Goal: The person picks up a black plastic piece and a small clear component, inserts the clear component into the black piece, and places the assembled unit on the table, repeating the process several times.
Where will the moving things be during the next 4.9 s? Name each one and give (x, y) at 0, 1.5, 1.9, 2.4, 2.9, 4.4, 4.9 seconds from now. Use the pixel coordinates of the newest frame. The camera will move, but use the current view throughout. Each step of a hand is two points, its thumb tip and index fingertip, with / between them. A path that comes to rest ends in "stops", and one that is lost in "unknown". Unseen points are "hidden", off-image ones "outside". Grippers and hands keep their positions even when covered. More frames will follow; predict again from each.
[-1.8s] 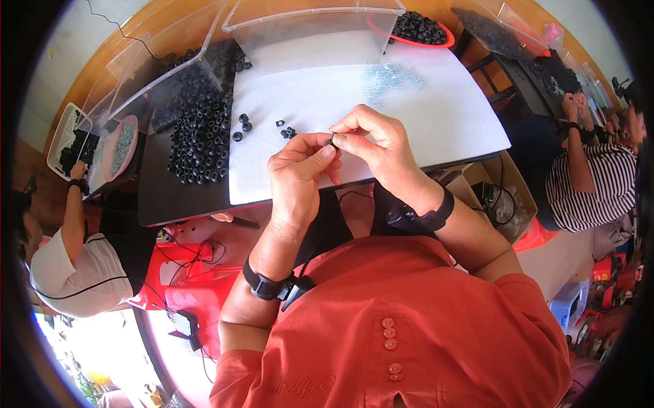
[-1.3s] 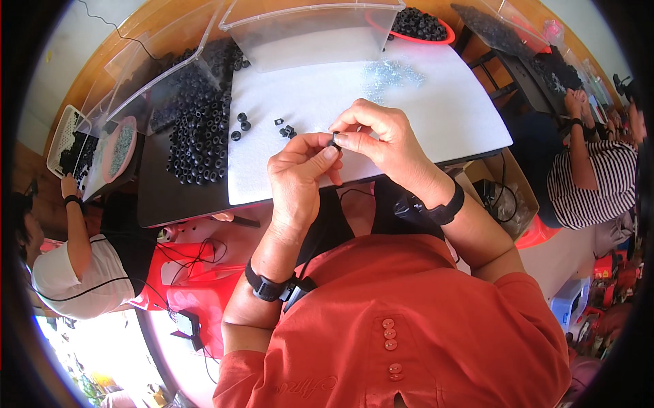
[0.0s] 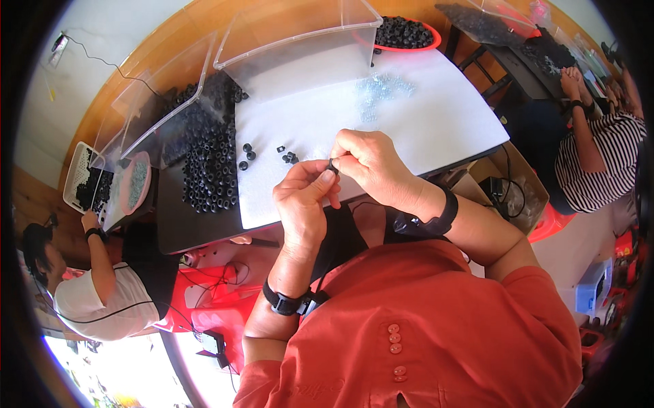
small clear component: hidden hidden hidden hidden hidden (344, 150) (329, 162)
left hand: (329, 170)/(328, 165) (326, 168)/(327, 164) (340, 169)/(349, 178) (340, 173)/(346, 184) (314, 159)/(323, 170) (336, 147)/(344, 158) (316, 155)/(326, 171)
right hand: (336, 157)/(342, 156) (335, 178)/(339, 164) (343, 173)/(351, 156) (341, 183)/(351, 166) (357, 188)/(359, 157) (354, 155)/(350, 148) (337, 164)/(340, 164)

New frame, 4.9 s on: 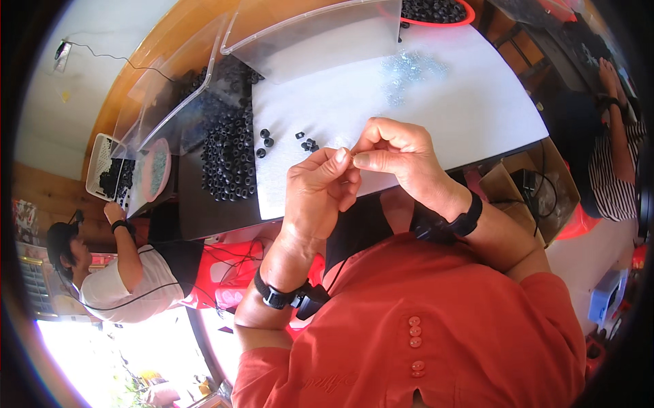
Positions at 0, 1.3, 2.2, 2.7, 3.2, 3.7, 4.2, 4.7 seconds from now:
round black plastic cap: (261, 153) (346, 173) (341, 188) (306, 172) (307, 170) (285, 145) (324, 145) (337, 153)
small square black insert: (299, 135) (299, 135) (299, 135) (299, 135) hidden hidden hidden (339, 145)
left hand: (337, 146)/(348, 163) (348, 185)/(344, 158) (345, 193)/(326, 154) (311, 175)/(311, 165) (310, 176)/(310, 162) (280, 152)/(283, 139) (319, 150)/(320, 138) (330, 158)/(333, 146)
right hand: (359, 157)/(362, 158) (353, 166)/(358, 162) (352, 189)/(346, 184) (315, 141)/(315, 140) (316, 127)/(313, 126) (300, 207)/(297, 203) (336, 205)/(334, 200) (346, 143)/(350, 139)

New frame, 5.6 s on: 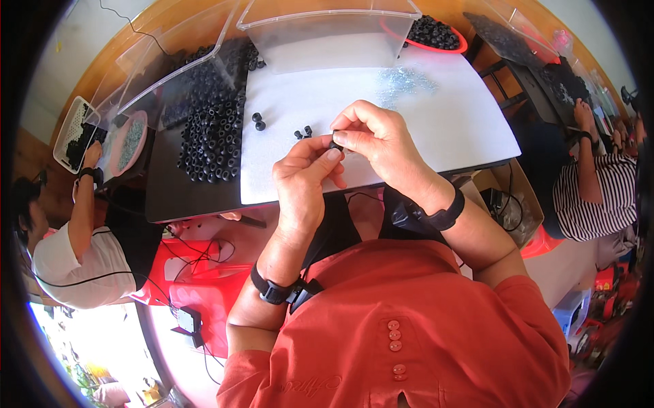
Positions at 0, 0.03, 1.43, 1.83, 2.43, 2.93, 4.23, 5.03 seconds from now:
round black plastic cap: (336, 147) (336, 147) (338, 148) (340, 152) (341, 153) (342, 154) (352, 159) (356, 165)
left hand: (333, 151)/(334, 141) (333, 150)/(334, 141) (334, 151)/(335, 143) (340, 155)/(338, 149) (341, 156)/(339, 150) (337, 155)/(339, 148) (347, 157)/(351, 161) (352, 164)/(358, 164)
right hand: (339, 137)/(343, 134) (339, 137)/(343, 134) (347, 141)/(350, 139) (347, 149)/(351, 143) (348, 158)/(350, 152) (351, 158)/(355, 151) (348, 166)/(364, 153) (348, 173)/(366, 162)

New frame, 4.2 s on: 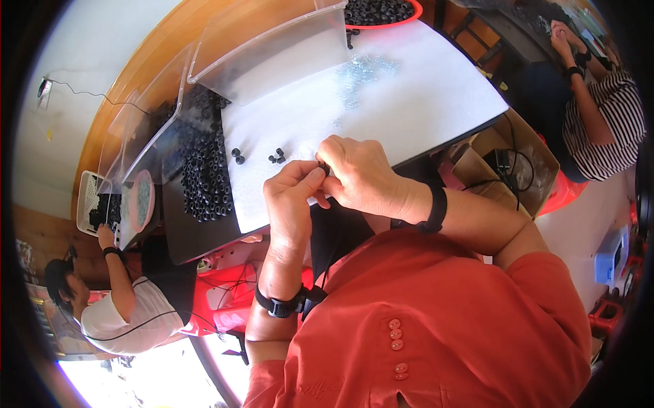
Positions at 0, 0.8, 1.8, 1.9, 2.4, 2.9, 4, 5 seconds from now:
left hand: (318, 168)/(325, 169) (326, 172)/(333, 170) (326, 174)/(332, 172) (325, 175)/(330, 173) (320, 174)/(326, 170) (318, 173)/(325, 171) (321, 173)/(333, 175) (332, 175)/(336, 164)
right hand: (322, 175)/(329, 161) (325, 181)/(336, 168) (338, 172)/(340, 166) (340, 174)/(338, 167) (332, 162)/(333, 159) (332, 165)/(329, 160) (330, 183)/(334, 165) (347, 172)/(343, 158)

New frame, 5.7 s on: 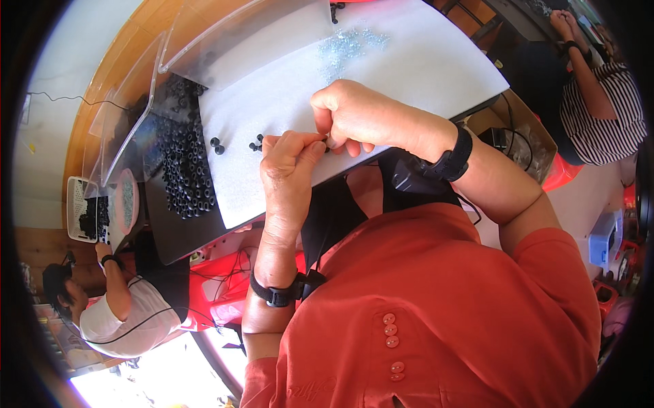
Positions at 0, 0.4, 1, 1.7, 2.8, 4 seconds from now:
left hand: (321, 148)/(323, 141) (319, 148)/(321, 145) (326, 156)/(317, 146) (278, 145)/(274, 139) (311, 105)/(309, 96) (321, 94)/(310, 89)
right hand: (336, 142)/(331, 136) (335, 140)/(334, 138) (341, 134)/(344, 127) (357, 115)/(365, 112) (351, 125)/(353, 120) (297, 134)/(305, 122)

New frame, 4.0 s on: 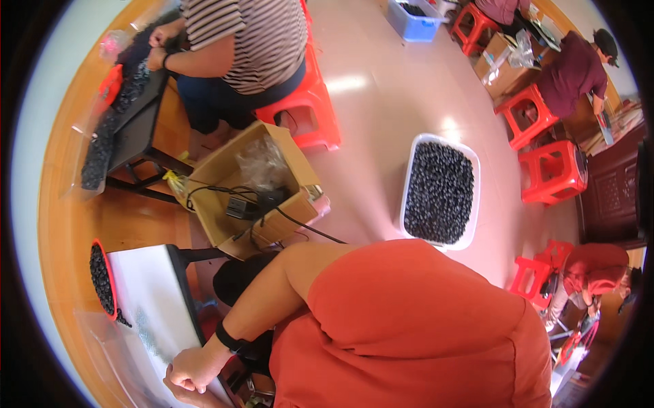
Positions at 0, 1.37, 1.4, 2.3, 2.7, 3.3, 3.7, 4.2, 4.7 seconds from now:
left hand: (181, 362)/(177, 366) (201, 288)/(200, 288) (200, 289)/(199, 288) (191, 381)/(188, 380) (196, 396)/(189, 392) outside/(199, 405) outside outside outside
right hand: (204, 391)/(196, 386) (203, 396)/(195, 395) (204, 396)/(195, 396) (208, 379)/(205, 375) (198, 385)/(192, 383) (197, 404)/(201, 401) (196, 395)/(199, 393) (197, 394)/(200, 392) outside/(208, 407)

